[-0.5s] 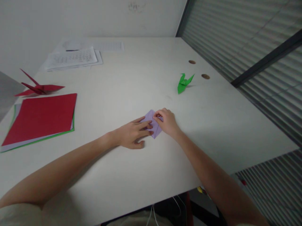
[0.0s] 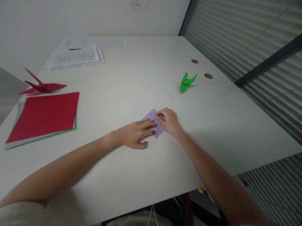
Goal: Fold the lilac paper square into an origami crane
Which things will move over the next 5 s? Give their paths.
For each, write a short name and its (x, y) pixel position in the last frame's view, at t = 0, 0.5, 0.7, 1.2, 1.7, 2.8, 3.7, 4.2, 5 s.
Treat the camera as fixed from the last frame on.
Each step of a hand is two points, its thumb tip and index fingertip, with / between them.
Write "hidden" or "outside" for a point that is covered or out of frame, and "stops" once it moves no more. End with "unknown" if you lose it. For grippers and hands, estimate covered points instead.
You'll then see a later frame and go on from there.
right hand: (156, 116)/(156, 117) (156, 116)/(156, 117) (156, 116)/(155, 117) (158, 115)/(152, 115) (156, 117)/(150, 116) (163, 115)/(160, 114) (158, 112)/(157, 114) (158, 112)/(156, 114) (159, 119)/(151, 119)

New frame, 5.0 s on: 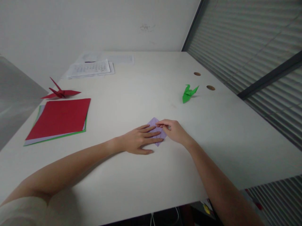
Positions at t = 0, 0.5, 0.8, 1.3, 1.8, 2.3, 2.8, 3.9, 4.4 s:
left hand: (152, 154)/(162, 140) (153, 153)/(163, 140) (151, 149)/(156, 142) (151, 139)/(154, 136) (151, 142)/(153, 136) (153, 150)/(158, 146) (153, 154)/(158, 147) (155, 157)/(159, 147) (154, 153)/(156, 138)

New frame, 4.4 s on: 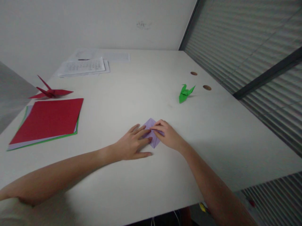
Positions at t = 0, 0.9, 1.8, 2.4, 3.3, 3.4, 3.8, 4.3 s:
lilac folded paper: (152, 132) (152, 132) (153, 131) (151, 131) (151, 134) (153, 133) (152, 129) (151, 124)
left hand: (150, 156)/(152, 140) (150, 155)/(153, 138) (150, 152)/(155, 136) (151, 152)/(154, 134) (146, 129)/(145, 130) (139, 120)/(142, 118) (147, 143)/(149, 135) (145, 139)/(147, 133)
right hand: (154, 131)/(148, 129) (157, 130)/(150, 129) (159, 126)/(160, 123) (159, 127)/(152, 126) (161, 129)/(156, 114) (157, 128)/(155, 115) (157, 126)/(153, 120) (157, 132)/(152, 133)

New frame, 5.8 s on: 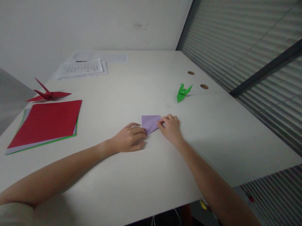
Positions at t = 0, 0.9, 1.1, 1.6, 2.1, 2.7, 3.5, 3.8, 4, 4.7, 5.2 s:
left hand: (144, 143)/(148, 138) (142, 142)/(149, 138) (140, 136)/(148, 136) (143, 142)/(150, 138) (144, 144)/(150, 140) (142, 140)/(149, 140) (145, 147)/(148, 141) (146, 145)/(152, 138) (146, 144)/(147, 140) (146, 146)/(152, 137) (146, 146)/(151, 138)

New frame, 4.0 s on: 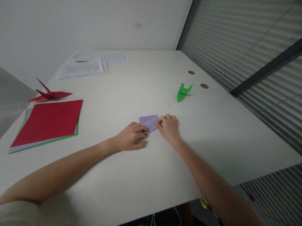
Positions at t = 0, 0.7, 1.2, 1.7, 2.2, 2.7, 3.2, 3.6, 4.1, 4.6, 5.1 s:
left hand: (146, 143)/(147, 139) (146, 145)/(152, 136) (146, 145)/(151, 137) (146, 145)/(151, 138) (146, 145)/(151, 138) (146, 145)/(151, 138) (143, 140)/(150, 138) (148, 145)/(152, 136) (152, 142)/(151, 138) (153, 142)/(157, 133) (153, 142)/(157, 133)

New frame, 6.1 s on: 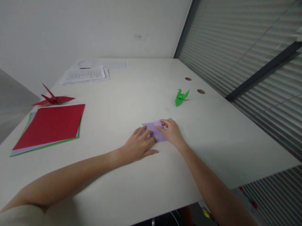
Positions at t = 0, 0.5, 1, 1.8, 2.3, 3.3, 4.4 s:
right hand: (158, 125)/(159, 121) (158, 125)/(156, 124) (158, 128)/(156, 131) (158, 133)/(154, 135) (157, 133)/(153, 134) (158, 133)/(151, 130) (158, 132)/(151, 130)

